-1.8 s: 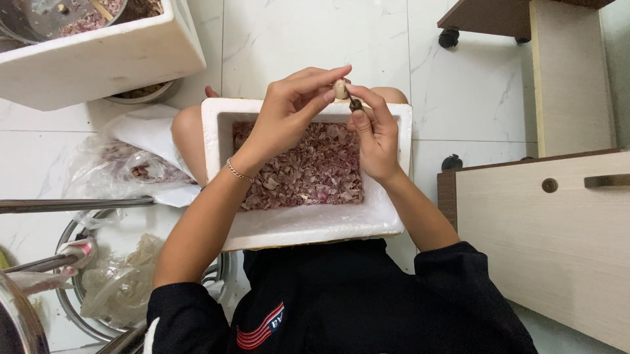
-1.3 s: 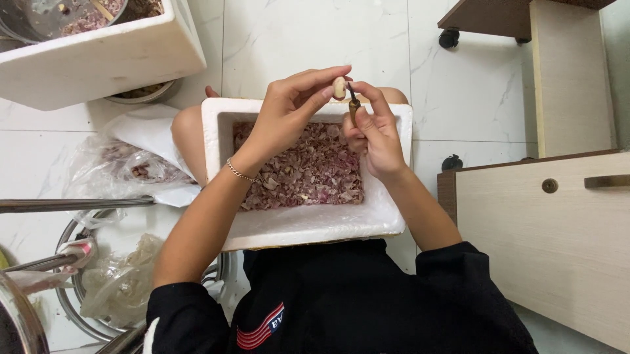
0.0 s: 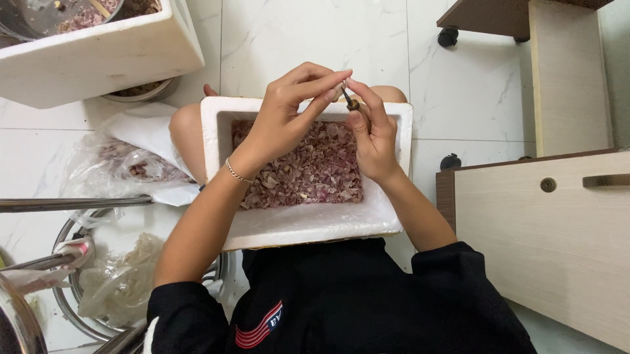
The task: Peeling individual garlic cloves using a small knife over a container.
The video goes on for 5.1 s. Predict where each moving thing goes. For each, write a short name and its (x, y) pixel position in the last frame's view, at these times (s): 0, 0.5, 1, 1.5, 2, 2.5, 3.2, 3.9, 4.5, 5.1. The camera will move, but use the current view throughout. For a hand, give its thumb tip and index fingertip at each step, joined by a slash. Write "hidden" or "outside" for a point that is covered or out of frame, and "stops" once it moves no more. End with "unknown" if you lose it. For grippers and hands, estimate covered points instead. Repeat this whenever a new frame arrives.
garlic clove: (337, 91) (334, 94) (337, 95) (334, 87) (322, 69) (326, 73) (324, 72) (323, 72) (319, 70) (332, 90)
small wooden-handled knife: (352, 104) (351, 106) (354, 103) (355, 105) (314, 179) (318, 174) (326, 141) (332, 140) (337, 140) (352, 110)
left hand: (334, 92)/(350, 71) (333, 89)/(350, 72) (333, 92)/(352, 76) (326, 83)/(347, 71) (318, 71)/(328, 55) (327, 76)/(333, 61) (329, 82)/(323, 55) (327, 73)/(319, 68) (318, 73)/(325, 50) (336, 96)/(336, 62)
right hand: (356, 112)/(351, 84) (352, 112)/(347, 88) (356, 110)/(349, 90) (358, 113)/(353, 91) (316, 188)/(293, 176) (321, 179)/(331, 175) (323, 146)/(321, 136) (329, 144)/(293, 143) (338, 141)/(329, 122) (356, 117)/(350, 93)

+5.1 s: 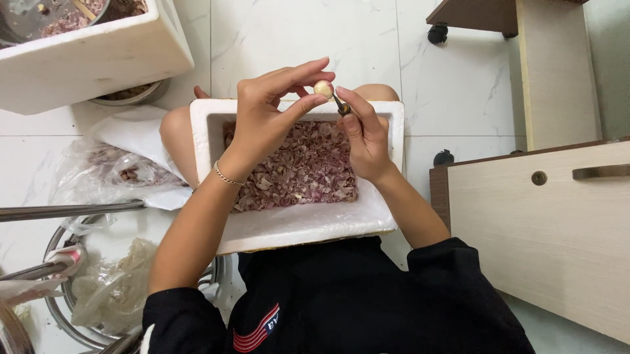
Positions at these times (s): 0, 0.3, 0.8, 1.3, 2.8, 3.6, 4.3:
left hand: (327, 96)/(326, 61) (324, 91)/(322, 59) (331, 100)/(331, 72) (333, 99)/(334, 65) (326, 96)/(331, 63) (328, 97)/(331, 73) (327, 97)/(326, 71)

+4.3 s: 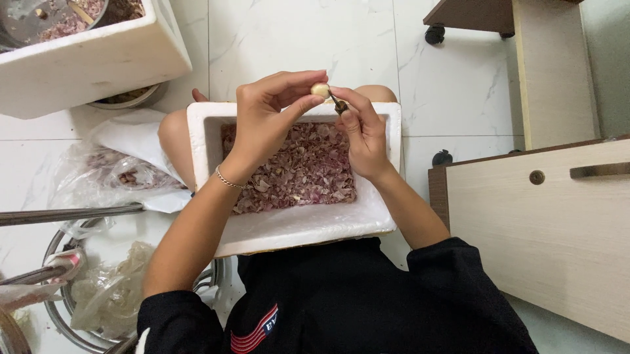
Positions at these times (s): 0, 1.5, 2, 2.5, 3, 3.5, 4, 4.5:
left hand: (324, 98)/(322, 72) (321, 91)/(317, 50) (319, 94)/(320, 61) (321, 97)/(325, 63) (324, 93)/(325, 78) (325, 90)/(326, 77) (325, 96)/(323, 86) (322, 96)/(317, 90)

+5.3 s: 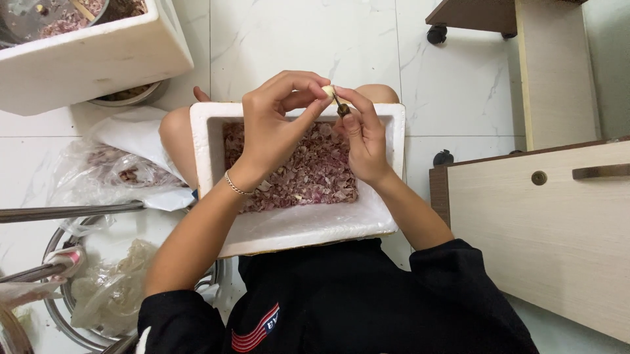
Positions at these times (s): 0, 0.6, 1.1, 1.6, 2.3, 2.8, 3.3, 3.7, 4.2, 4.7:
garlic clove: (328, 91) (328, 89) (299, 64) (304, 69) (302, 66) (325, 91) (327, 94) (330, 96) (334, 102) (333, 100)
small wooden-handled knife: (343, 109) (346, 105) (305, 165) (309, 163) (332, 157) (340, 112) (343, 111) (346, 110) (357, 104) (361, 107)
left hand: (329, 99)/(324, 94) (326, 94)/(320, 96) (294, 66)/(299, 46) (302, 73)/(304, 59) (305, 78)/(301, 55) (328, 96)/(326, 82) (330, 103)/(328, 84) (332, 104)/(330, 85) (336, 108)/(339, 90) (334, 106)/(338, 86)
right hand: (348, 113)/(337, 86) (356, 107)/(343, 89) (310, 177)/(290, 172) (301, 174)/(327, 167) (327, 163)/(324, 162) (344, 122)/(346, 90) (345, 119)/(335, 94) (349, 114)/(336, 91) (360, 110)/(353, 85) (365, 114)/(360, 89)

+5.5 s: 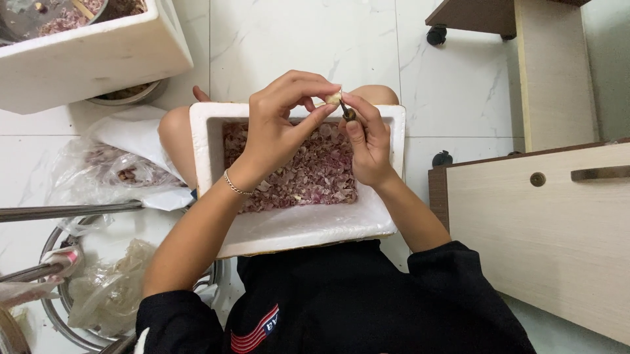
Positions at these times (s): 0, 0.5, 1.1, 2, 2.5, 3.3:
garlic clove: (334, 98) (338, 94) (332, 92) (318, 80) (327, 89) (327, 94)
small wooden-handled knife: (348, 114) (351, 110) (346, 109) (349, 122) (311, 171) (309, 173)
left hand: (335, 104)/(338, 88) (334, 98)/(340, 79) (332, 98)/(338, 71) (318, 83)/(326, 59) (330, 95)/(327, 80) (329, 98)/(332, 80)
right hand: (351, 119)/(341, 91) (358, 116)/(348, 91) (350, 112)/(339, 88) (349, 128)/(347, 113) (322, 169)/(325, 175) (318, 174)/(317, 171)

